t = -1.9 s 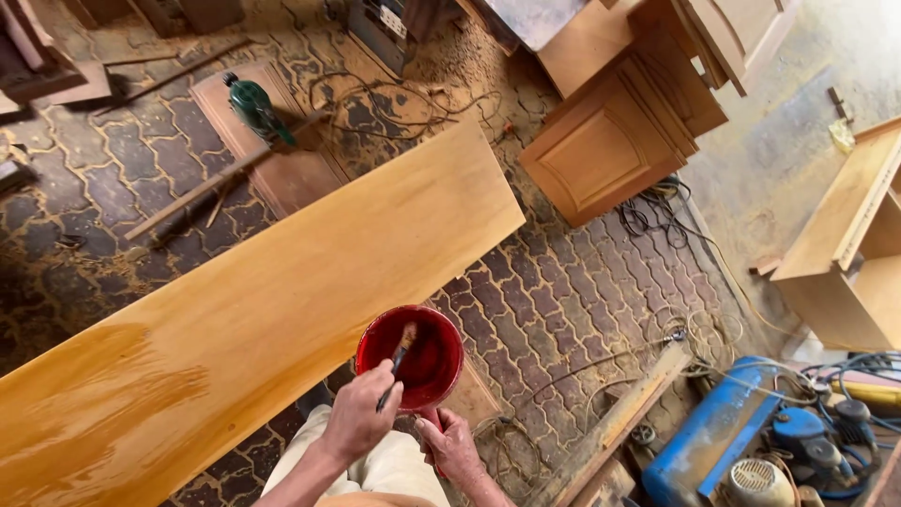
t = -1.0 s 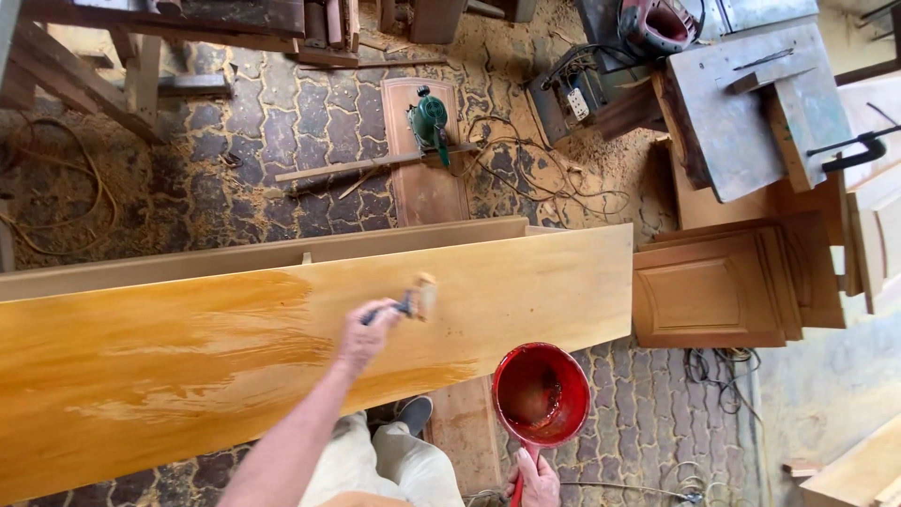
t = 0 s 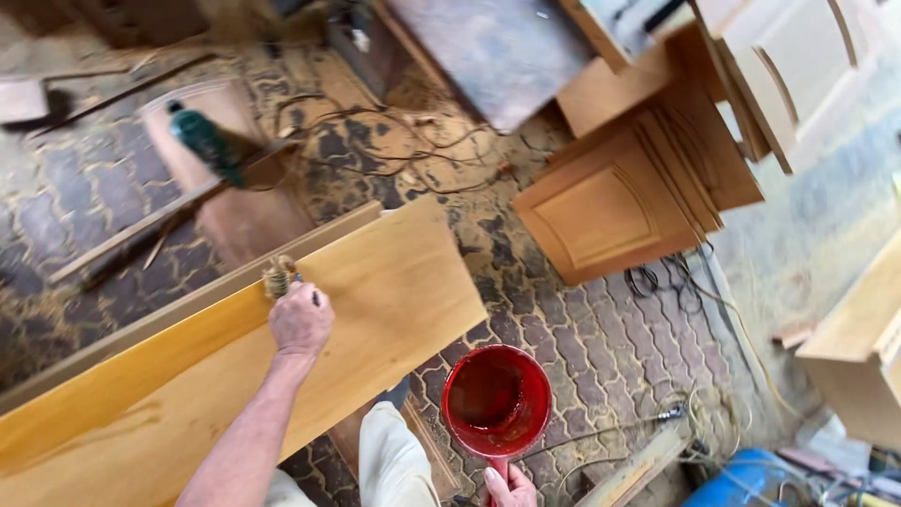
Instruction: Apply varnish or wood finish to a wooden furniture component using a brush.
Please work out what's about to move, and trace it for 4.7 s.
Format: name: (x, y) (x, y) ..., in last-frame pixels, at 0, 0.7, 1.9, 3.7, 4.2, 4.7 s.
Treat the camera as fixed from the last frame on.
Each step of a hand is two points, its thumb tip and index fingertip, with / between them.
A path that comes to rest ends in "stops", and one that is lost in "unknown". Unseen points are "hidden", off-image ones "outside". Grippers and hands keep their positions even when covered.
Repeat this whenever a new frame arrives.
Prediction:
black-handled paintbrush: (290, 282) hidden (227, 496) outside outside (415, 401)
red plastic ladle cup with handle: (496, 404) (542, 442) (518, 467) hidden (365, 381) (440, 357)
left hand: (317, 291)/(313, 302) (483, 339)/(484, 348) outside outside outside (423, 424)/(415, 414)
right hand: (489, 471)/(487, 473) (513, 487)/(510, 491) outside unknown

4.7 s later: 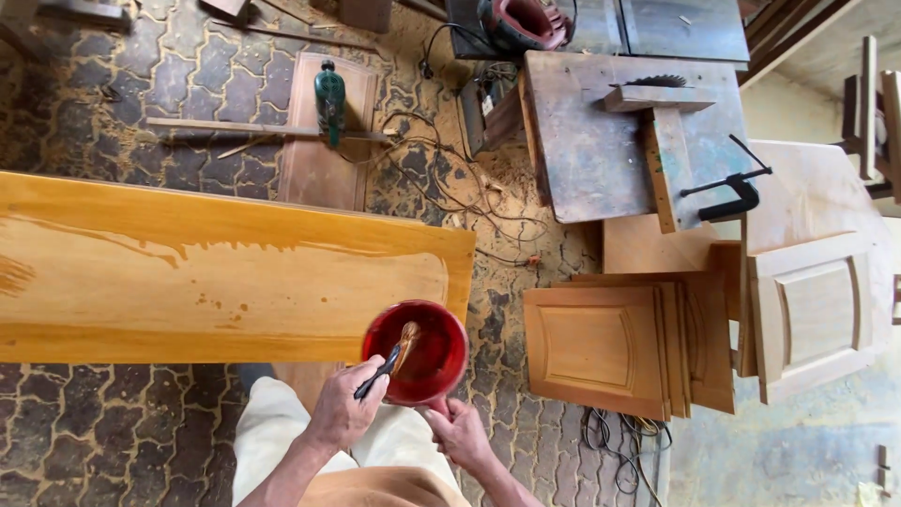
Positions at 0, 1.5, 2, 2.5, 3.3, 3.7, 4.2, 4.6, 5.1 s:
black-handled paintbrush: (391, 359) (223, 324) (354, 340) (306, 299) (468, 321) (240, 278) (426, 279) (451, 261) (277, 254)
red plastic ladle cup with handle: (415, 355) (517, 358) (519, 347) (551, 359) (563, 373) (542, 370) (546, 391) (541, 372) (529, 366)
left hand: (387, 380)/(385, 370) (217, 340)/(221, 340) (368, 368)/(367, 371) (303, 315)/(302, 321) (466, 336)/(464, 345) (259, 298)/(258, 314) (421, 286)/(415, 297) (471, 282)/(464, 298) (302, 267)/(301, 276)
right hand: (429, 416)/(431, 422) (513, 418)/(510, 421) (512, 409)/(510, 412) (545, 426)/(542, 428) (550, 433)/(545, 436) (531, 426)/(525, 429) (529, 448)/(521, 452) (525, 427)/(519, 428) (518, 417)/(511, 416)

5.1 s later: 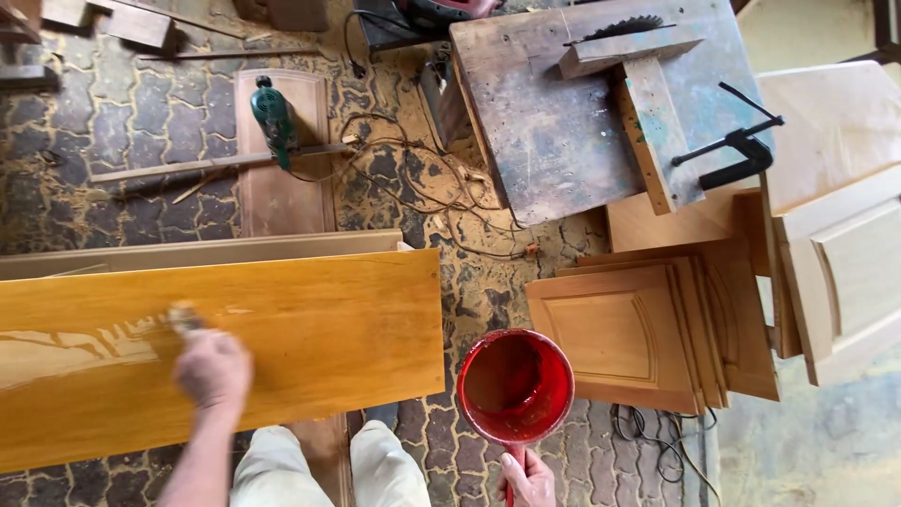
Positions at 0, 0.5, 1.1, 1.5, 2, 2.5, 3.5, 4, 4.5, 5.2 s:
black-handled paintbrush: (189, 325) (403, 272) outside (268, 359) outside (413, 377) outside (6, 475) outside outside
red plastic ladle cup with handle: (515, 389) (531, 371) (424, 340) (399, 327) (430, 317) (530, 397) (360, 344) (213, 334) (166, 368) (25, 450)
left hand: (223, 333)/(224, 343) (402, 277)/(399, 285) outside (265, 376)/(265, 380) outside (420, 396)/(423, 414) outside (4, 501)/(11, 504) outside outside
right hand: (506, 453)/(500, 449) (518, 440)/(515, 429) (415, 414)/(415, 408) (392, 410)/(394, 399) (426, 404)/(425, 403) (513, 473)/(511, 475) (357, 427)/(363, 407) (224, 420)/(238, 405) (191, 433)/(208, 432) outside

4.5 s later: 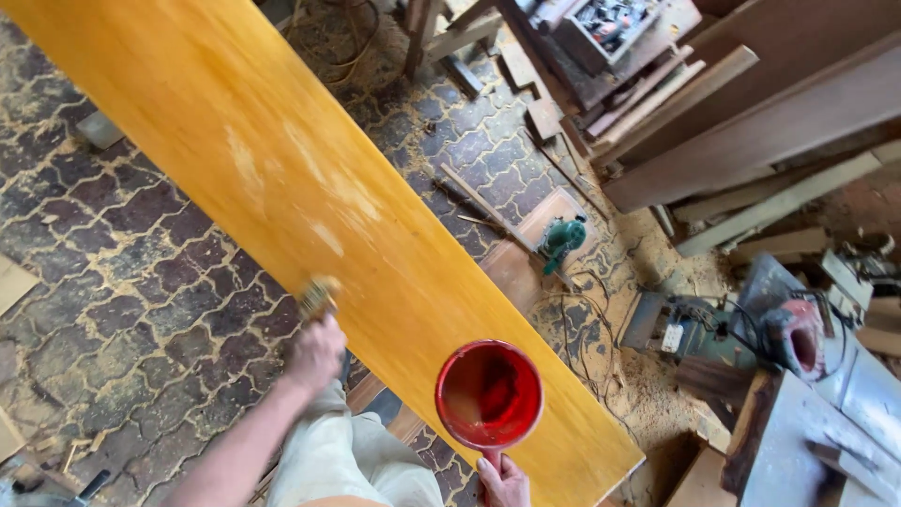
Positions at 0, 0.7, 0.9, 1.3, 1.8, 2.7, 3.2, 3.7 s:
black-handled paintbrush: (318, 307) (435, 412) (408, 384) (331, 273) (300, 243) (309, 248) (319, 200) (414, 275)
red plastic ladle cup with handle: (489, 397) (456, 407) (453, 387) (487, 363) (495, 347) (511, 361) (519, 398) (515, 383)
left hand: (334, 336)/(332, 340) (438, 420)/(430, 415) (393, 391)/(397, 386) (319, 275)/(323, 282) (314, 267)/(308, 274) (319, 271)/(316, 262) (307, 205)/(298, 217) (412, 294)/(412, 298)
right hand: (482, 459)/(480, 463) (455, 477)/(457, 483) (451, 452)/(450, 460) (466, 417)/(464, 423) (470, 406)/(464, 411) (485, 424)/(482, 428) (493, 456)/(493, 459) (483, 437)/(486, 442)

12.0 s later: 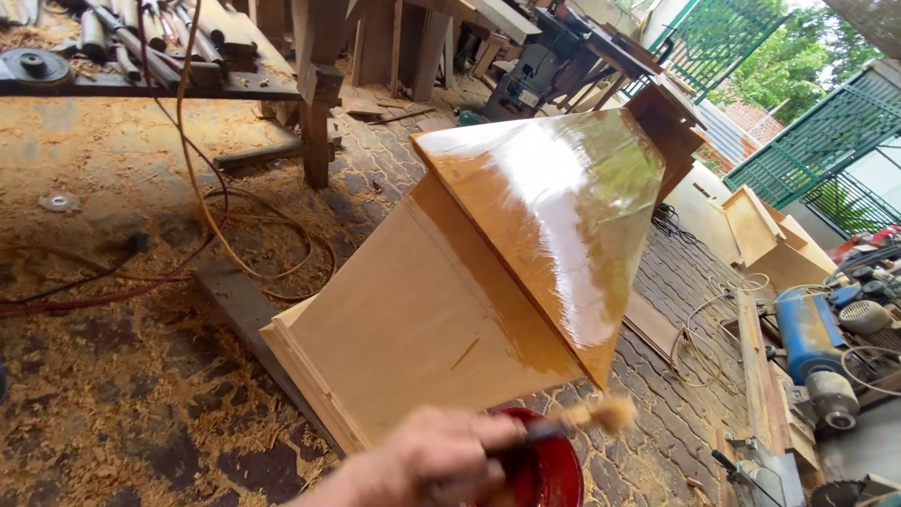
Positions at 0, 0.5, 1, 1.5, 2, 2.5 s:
black-handled paintbrush: (552, 428) (516, 365) (402, 249) (410, 316) (316, 394) (313, 382)
red plastic ladle cup with handle: hidden (519, 499) (522, 503) (530, 498) outside outside
left hand: (492, 430)/(467, 443) (502, 447)/(482, 446) (391, 295)/(392, 320) (362, 335)/(376, 334) (322, 420)/(316, 448) (305, 381)/(299, 394)

